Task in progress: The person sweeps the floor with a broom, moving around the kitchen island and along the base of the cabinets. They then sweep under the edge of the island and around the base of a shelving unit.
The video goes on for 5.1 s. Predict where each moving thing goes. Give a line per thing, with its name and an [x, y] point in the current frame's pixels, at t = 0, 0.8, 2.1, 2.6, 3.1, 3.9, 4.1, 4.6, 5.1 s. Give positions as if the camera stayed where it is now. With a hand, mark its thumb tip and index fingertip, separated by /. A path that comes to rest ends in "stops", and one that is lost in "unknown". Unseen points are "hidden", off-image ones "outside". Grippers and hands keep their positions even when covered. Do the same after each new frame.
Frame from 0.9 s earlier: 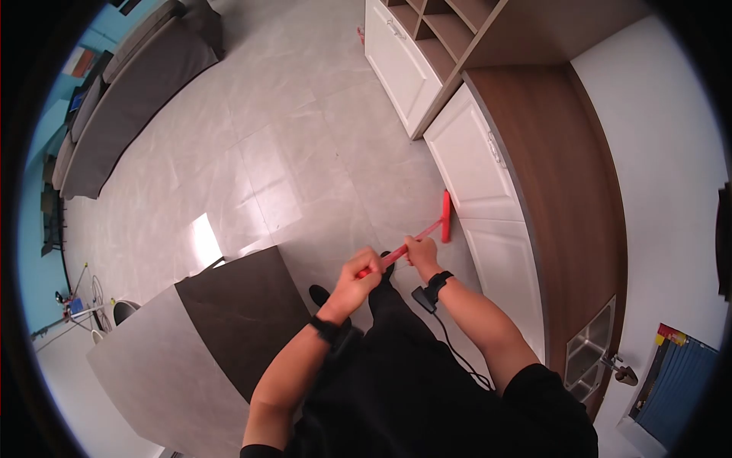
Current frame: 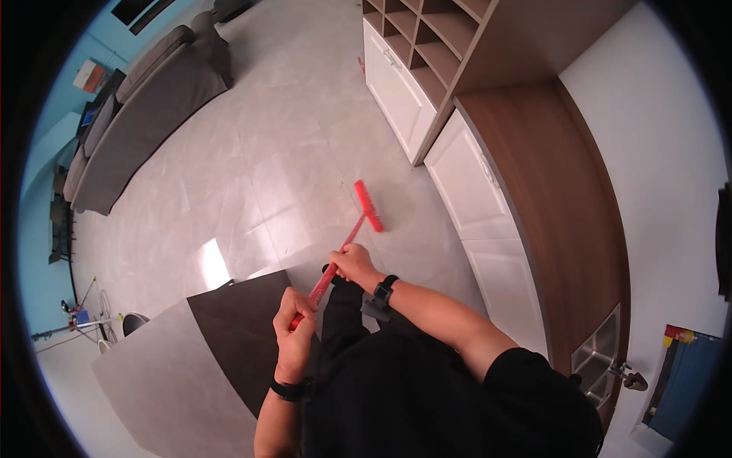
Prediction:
red broom: [351, 236] [330, 174] [299, 117] [314, 83] [308, 118] [286, 141] [311, 149] [220, 203] [180, 210]
left hand: [313, 318]/[310, 321] [274, 218]/[271, 218] [253, 149]/[249, 152] [302, 108]/[300, 110] [287, 166]/[285, 164] [253, 184]/[250, 190] [276, 177]/[273, 180] [191, 240]/[188, 243] [189, 223]/[189, 229]
right hand: [333, 254]/[338, 266] [319, 201]/[324, 205] [286, 161]/[295, 164] [316, 107]/[321, 106] [306, 154]/[314, 155] [299, 173]/[306, 172] [320, 171]/[326, 177] [232, 220]/[237, 227] [239, 205]/[250, 212]

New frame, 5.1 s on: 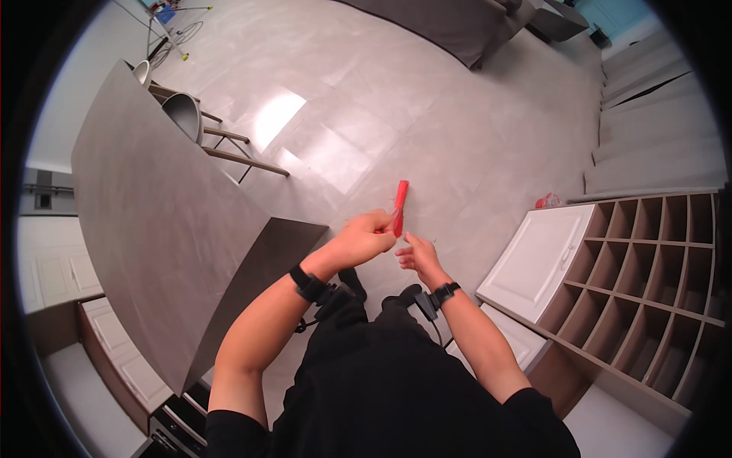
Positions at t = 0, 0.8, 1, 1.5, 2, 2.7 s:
red broom: [398, 213] [476, 303] [470, 304] [477, 316] [459, 347] [418, 378]
left hand: [389, 239]/[382, 242] [513, 331]/[518, 319] [535, 325]/[538, 322] [483, 348]/[488, 344] [384, 363]/[387, 354] [292, 354]/[299, 346]
right hand: [409, 233]/[403, 241] [488, 317]/[479, 319] [483, 333]/[473, 336] [491, 354]/[485, 356] [479, 363]/[477, 367] [454, 409]/[447, 400]

